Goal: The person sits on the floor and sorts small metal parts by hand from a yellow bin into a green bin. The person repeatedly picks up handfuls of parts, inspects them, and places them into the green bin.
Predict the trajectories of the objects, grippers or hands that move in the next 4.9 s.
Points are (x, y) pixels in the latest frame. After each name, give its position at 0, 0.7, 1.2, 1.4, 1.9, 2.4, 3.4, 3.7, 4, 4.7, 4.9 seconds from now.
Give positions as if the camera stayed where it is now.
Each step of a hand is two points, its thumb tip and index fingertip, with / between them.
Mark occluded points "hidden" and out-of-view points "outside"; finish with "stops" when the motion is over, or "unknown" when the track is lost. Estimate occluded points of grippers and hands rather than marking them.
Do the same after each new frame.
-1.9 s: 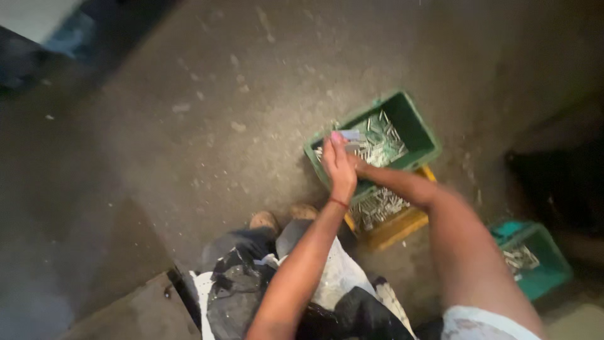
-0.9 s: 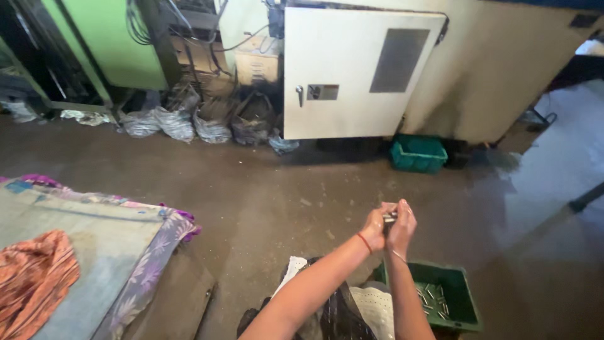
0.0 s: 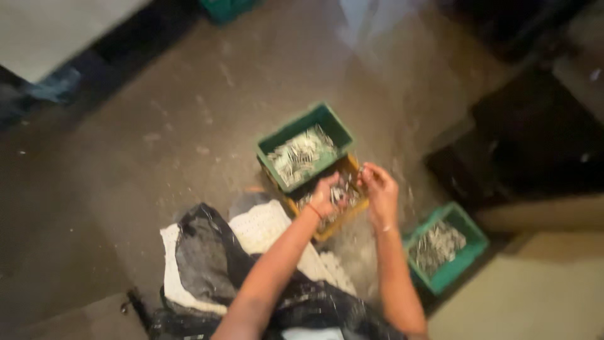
small grey metal gauge block: hidden (346, 178) (336, 173) (340, 173) (341, 178) (331, 170) (338, 176) (333, 170) (338, 173) stops
handful of steel pins: (339, 195) (338, 194) (330, 190) (333, 189) (334, 190) (326, 183) (331, 189) (328, 184) (333, 188) stops
left hand: (340, 166)/(343, 178) (336, 170)/(341, 181) (326, 168)/(333, 178) (331, 165)/(337, 178) (332, 166)/(335, 179) (323, 165)/(329, 174) (331, 165)/(334, 179) (325, 160)/(329, 172) (329, 164)/(335, 176) stops
right hand: (363, 173)/(363, 166) (358, 189)/(358, 183) (351, 179)/(350, 173) (357, 180)/(353, 172) (349, 185)/(347, 182) (322, 192)/(328, 181) (344, 186)/(348, 182) (351, 185)/(358, 185) (342, 189)/(345, 182) (348, 183)/(349, 179) (349, 185)/(350, 181)

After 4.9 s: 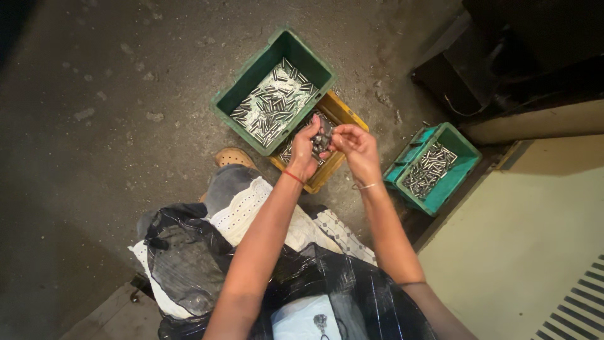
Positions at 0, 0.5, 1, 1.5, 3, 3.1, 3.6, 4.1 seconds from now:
small grey metal gauge block: (326, 125) (303, 114) (308, 116) (320, 122) (319, 132) (303, 116) (312, 119) (321, 128)
handful of steel pins: (320, 143) (309, 133) (310, 135) (316, 138) (315, 139) (306, 131) (310, 135) (317, 138)
left hand: (314, 117)/(320, 132) (290, 106)/(304, 117) (297, 107)/(309, 121) (310, 112)/(317, 118) (309, 110)/(314, 118) (292, 103)/(303, 114) (302, 107)/(310, 120) (312, 111)/(318, 116)
right hand: (336, 137)/(337, 131) (330, 148)/(336, 137) (321, 150)/(324, 142) (329, 129)/(329, 125) (332, 137)/(329, 130) (335, 143)/(333, 134) (327, 130)/(328, 124) (330, 135)/(331, 128)

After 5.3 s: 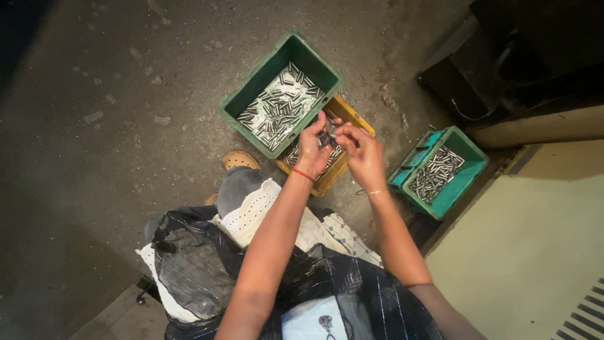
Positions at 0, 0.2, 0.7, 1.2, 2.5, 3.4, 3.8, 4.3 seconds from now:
small grey metal gauge block: (328, 127) (315, 118) (323, 124) (315, 118) (323, 118) (330, 124) (317, 115) (331, 122)
left hand: (318, 115)/(327, 116) (302, 107)/(325, 112) (311, 109)/(339, 117) (302, 107)/(318, 120) (309, 106)/(338, 115) (320, 110)/(335, 117) (304, 104)/(321, 114) (323, 109)/(335, 112)
right hand: (337, 139)/(339, 133) (338, 148)/(345, 139) (342, 135)/(338, 127) (345, 141)/(346, 131) (328, 148)/(335, 139) (338, 131)/(336, 126) (338, 145)/(344, 132) (340, 130)/(337, 125)

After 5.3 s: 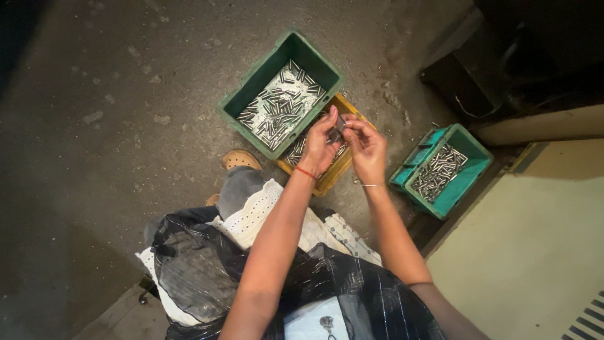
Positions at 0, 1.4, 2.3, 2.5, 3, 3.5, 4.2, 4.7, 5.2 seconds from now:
small grey metal gauge block: (340, 124) (330, 114) (344, 124) (334, 110) (254, 66) (239, 76) (245, 67) (251, 62) (256, 63)
left hand: (329, 107)/(347, 115) (319, 102)/(347, 107) (336, 109)/(350, 116) (318, 100)/(334, 108) (231, 61)/(251, 61) (219, 77)/(236, 73) (227, 64)/(238, 59) (233, 58)/(239, 54) (237, 59)/(245, 53)
right hand: (345, 131)/(344, 126) (325, 143)/(334, 137) (348, 135)/(353, 129) (353, 136)/(357, 130) (285, 100)/(301, 65) (253, 102)/(257, 65) (266, 136)/(253, 129) (267, 135)/(260, 131) (271, 131)/(268, 129)

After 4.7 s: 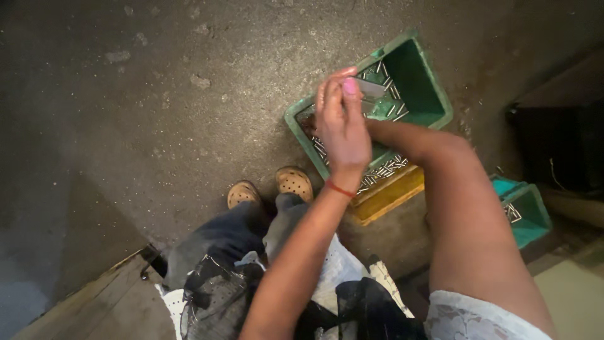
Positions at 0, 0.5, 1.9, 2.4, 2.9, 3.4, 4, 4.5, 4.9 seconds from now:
small grey metal gauge block: (369, 91) (375, 96) hidden hidden (416, 197) (409, 189) (389, 171) (400, 175) (417, 189)
handful of steel pins: hidden hidden (406, 205) (383, 203) (400, 211) (390, 201) (379, 188) (387, 190) (399, 201)
left hand: (348, 82)/(353, 71) (354, 85)/(361, 74) (389, 155)/(413, 162) (385, 170)/(392, 185) (404, 181)/(407, 198) (397, 169)/(398, 186) (381, 156)/(387, 169) (392, 161)/(396, 179) (411, 172)/(412, 192)
right hand: (325, 145)/(316, 135) (328, 139)/(324, 132) (406, 233)/(393, 220) (447, 199)/(448, 190) (429, 214)/(428, 203) (432, 220)/(427, 209) (408, 217)/(415, 207) (421, 211)/(425, 189) (427, 202)/(426, 193)

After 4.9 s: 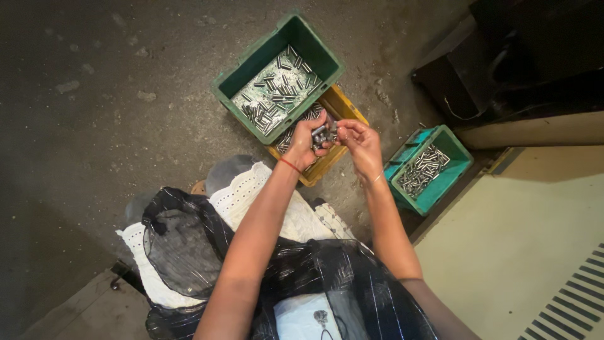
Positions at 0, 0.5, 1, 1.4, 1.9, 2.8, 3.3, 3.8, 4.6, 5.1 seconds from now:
small grey metal gauge block: (331, 123) (319, 117) (328, 117) (323, 115) (321, 114) (322, 113) (331, 120) (315, 107) (328, 117) (331, 112)
handful of steel pins: (321, 137) (312, 131) (318, 131) (315, 131) (314, 130) (313, 130) (318, 133) (310, 125) (318, 130) (317, 133)
left hand: (322, 110)/(328, 127) (311, 105)/(317, 120) (316, 103)/(323, 116) (314, 103)/(320, 118) (313, 102)/(319, 119) (313, 103)/(319, 119) (321, 106)/(326, 121) (304, 98)/(314, 110) (319, 104)/(326, 119) (322, 105)/(328, 109)
right hand: (339, 129)/(338, 123) (343, 133)/(343, 126) (339, 133)/(338, 130) (349, 120)/(348, 113) (338, 130)/(337, 124) (341, 126)/(341, 118) (339, 132)/(347, 129) (313, 143)/(318, 133) (336, 121)/(337, 116) (322, 126)/(325, 117)

